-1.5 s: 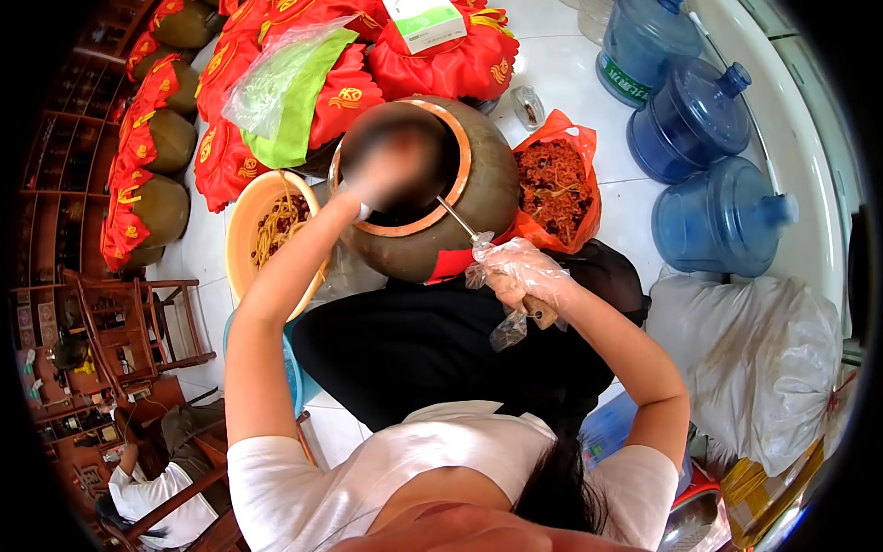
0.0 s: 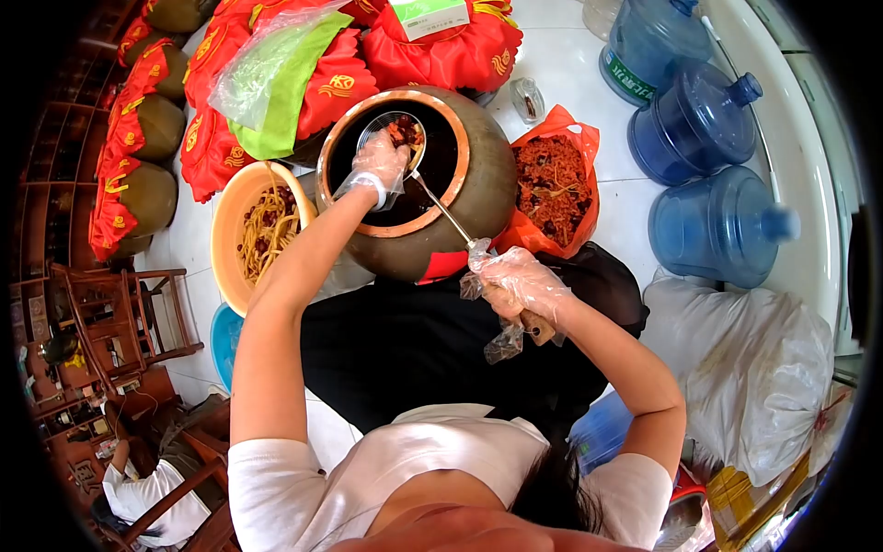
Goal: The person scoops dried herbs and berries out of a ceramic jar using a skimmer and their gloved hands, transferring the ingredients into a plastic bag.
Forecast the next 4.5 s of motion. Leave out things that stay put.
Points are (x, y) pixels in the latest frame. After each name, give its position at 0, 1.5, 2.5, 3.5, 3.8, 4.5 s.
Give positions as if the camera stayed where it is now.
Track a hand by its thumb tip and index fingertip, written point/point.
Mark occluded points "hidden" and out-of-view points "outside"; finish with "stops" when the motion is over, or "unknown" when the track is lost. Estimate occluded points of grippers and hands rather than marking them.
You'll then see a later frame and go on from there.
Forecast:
left hand: (406, 146)/(389, 141) (397, 144)/(392, 133) (418, 152)/(419, 133) (412, 144)/(409, 145) (417, 142)/(408, 144) (359, 137)/(370, 129)

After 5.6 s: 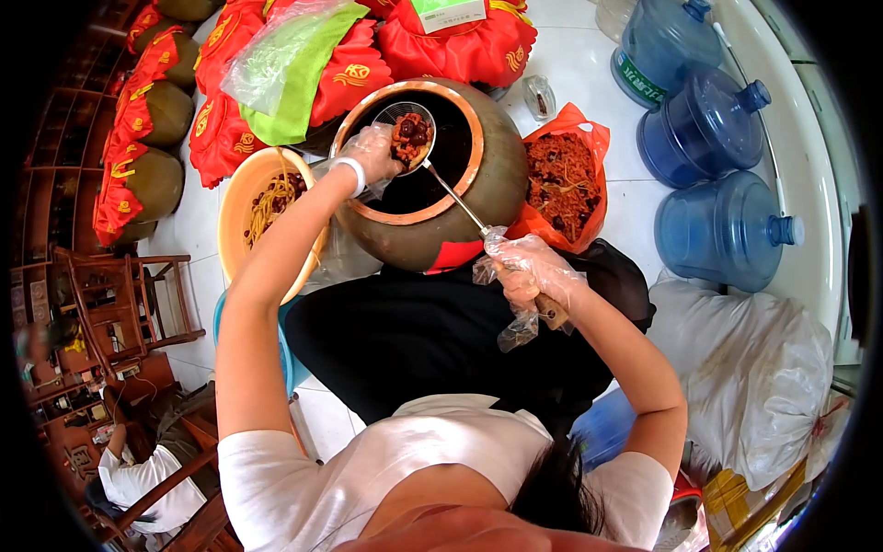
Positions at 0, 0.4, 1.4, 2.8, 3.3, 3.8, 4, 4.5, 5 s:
metal skimmer with wooden handle: (466, 210) (466, 209) (471, 209) (474, 211) (476, 211) (483, 214) (474, 218) (477, 233) (471, 225)
left hand: (396, 162)/(395, 137) (391, 159)/(392, 136) (371, 94)/(371, 113) (377, 118)/(377, 125) (385, 122)/(389, 118) (429, 139)/(435, 124) (433, 139)/(441, 127) (435, 134)/(447, 126) (429, 113)/(431, 112)
right hand: (491, 249)/(506, 264) (493, 242)/(502, 261) (494, 246)/(497, 271) (493, 247)/(504, 262) (497, 244)/(503, 269) (489, 252)/(482, 270) (481, 245)/(479, 261) (468, 262)/(475, 283) (477, 257)/(465, 274)

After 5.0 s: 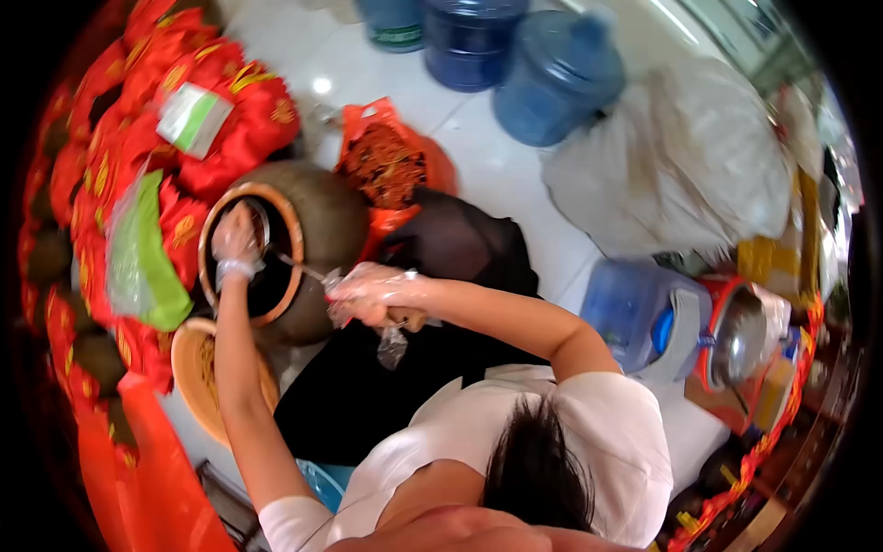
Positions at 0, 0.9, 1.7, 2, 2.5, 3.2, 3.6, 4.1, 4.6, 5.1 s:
metal skimmer with wooden handle: (309, 272) (301, 273) (294, 275) (297, 275) (311, 277) (260, 310) (261, 328) (263, 331) (275, 328) (270, 326)
orange plastic bag of herbs: (388, 166) (388, 166) (388, 166) (388, 166) (388, 166) (396, 175) (394, 173) (398, 178) (406, 189) (405, 189)
left hand: (243, 215)/(245, 212) (245, 216)/(244, 215) (210, 241)/(203, 228) (210, 248)/(203, 237) (247, 269)/(245, 258) (210, 283)/(206, 285) (195, 290)/(198, 292) (190, 282)/(192, 283) (199, 279)/(199, 279) (205, 280)/(202, 282)
right hand: (331, 289)/(339, 307) (330, 292)/(346, 299) (329, 295)/(347, 302) (331, 294)/(346, 304) (334, 300)/(358, 318) (375, 154)/(372, 149) (389, 229)/(392, 204) (366, 162)/(358, 138) (358, 156)/(370, 137) (391, 197)/(388, 189)

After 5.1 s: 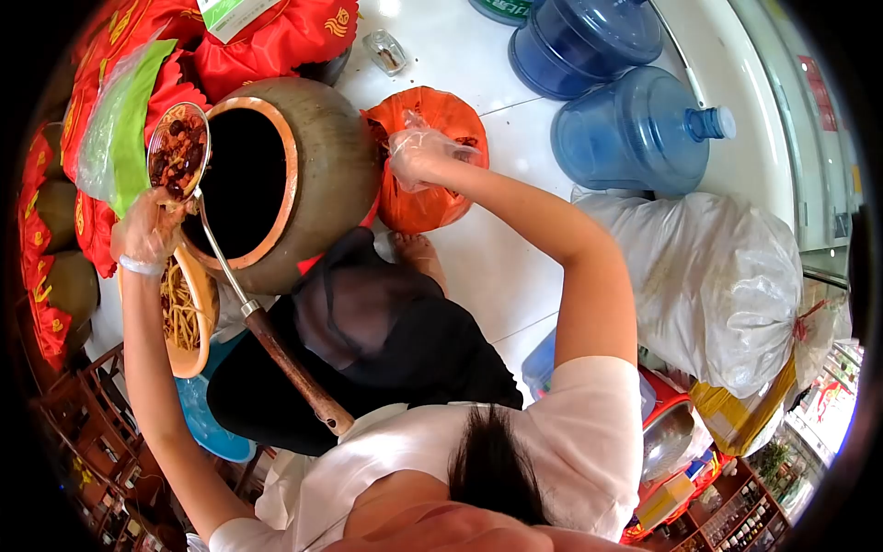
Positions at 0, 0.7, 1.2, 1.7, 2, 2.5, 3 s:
metal skimmer with wooden handle: (229, 273) (233, 272) (246, 257) (242, 243) (238, 238) (245, 238) (237, 228)
orange plastic bag of herbs: (428, 159) (443, 166) (498, 208) (529, 238) (521, 242) (512, 243) (523, 239)
left hand: (172, 198)/(169, 199) (163, 199)/(161, 193) (166, 166)/(166, 167) (161, 165)/(166, 163) stops
right hand: (415, 177)/(415, 164) (469, 170)/(483, 164) (546, 239)/(545, 225) (572, 265)/(576, 259) (550, 253)/(556, 251) (533, 251)/(541, 230) (563, 254)/(562, 239)

